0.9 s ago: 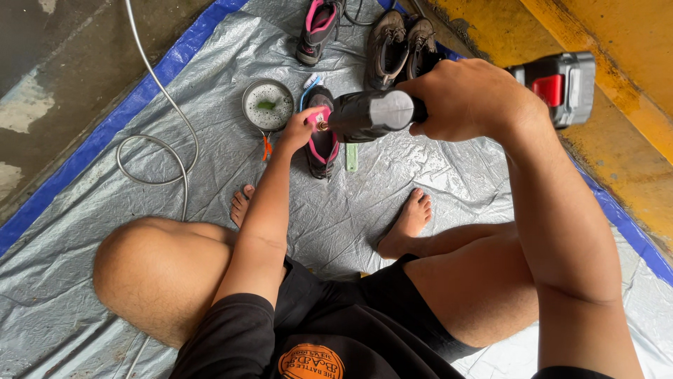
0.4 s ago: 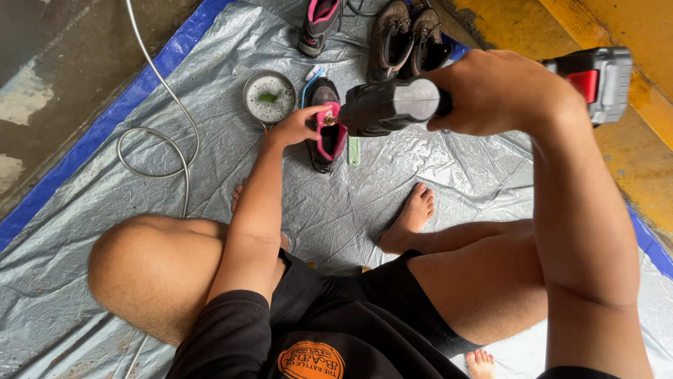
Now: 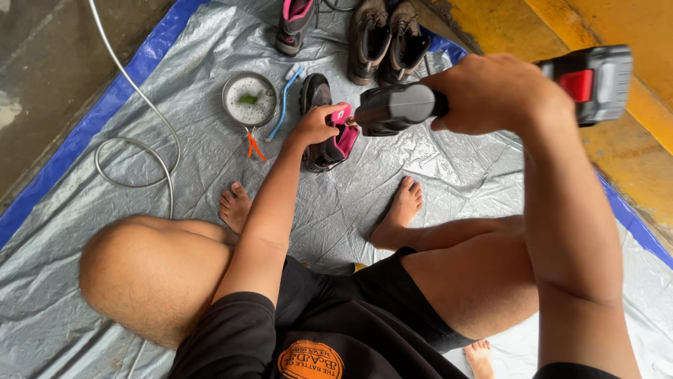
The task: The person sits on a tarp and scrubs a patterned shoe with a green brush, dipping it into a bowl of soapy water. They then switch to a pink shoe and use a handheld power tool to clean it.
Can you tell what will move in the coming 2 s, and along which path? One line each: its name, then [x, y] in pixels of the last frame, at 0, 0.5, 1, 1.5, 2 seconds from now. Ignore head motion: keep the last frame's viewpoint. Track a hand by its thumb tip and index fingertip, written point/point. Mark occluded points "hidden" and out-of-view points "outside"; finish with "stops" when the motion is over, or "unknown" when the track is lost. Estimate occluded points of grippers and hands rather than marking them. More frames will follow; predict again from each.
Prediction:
black cordless pressure washer with red battery clip: [439, 103] [416, 115] [392, 122] [405, 119] [424, 119]
left hand: [331, 131]/[347, 105] [321, 130]/[326, 107] [322, 125]/[321, 106] [309, 132]/[325, 103] [320, 136]/[332, 104]
right hand: [438, 125]/[434, 104] [390, 134]/[388, 122] [378, 137]/[372, 129] [396, 135]/[381, 126] [410, 139]/[393, 127]

